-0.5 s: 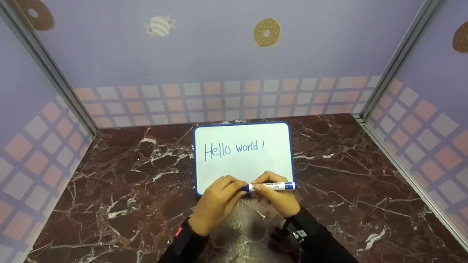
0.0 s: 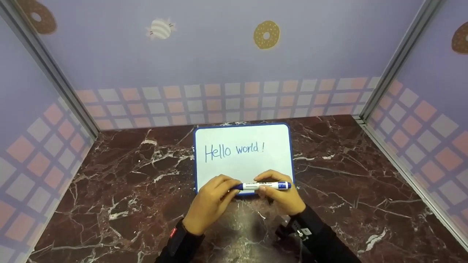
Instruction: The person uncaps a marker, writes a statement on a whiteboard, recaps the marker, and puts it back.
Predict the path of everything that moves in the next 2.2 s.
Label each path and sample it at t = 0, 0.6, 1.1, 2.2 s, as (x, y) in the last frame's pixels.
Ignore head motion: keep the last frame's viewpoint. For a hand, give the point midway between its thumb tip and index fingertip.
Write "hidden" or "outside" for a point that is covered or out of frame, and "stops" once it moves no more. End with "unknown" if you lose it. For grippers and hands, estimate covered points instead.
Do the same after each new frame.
white marker with blue cap: (261, 186) (248, 186) (249, 191) hidden
right hand: (254, 182) (260, 184) (262, 192) unknown

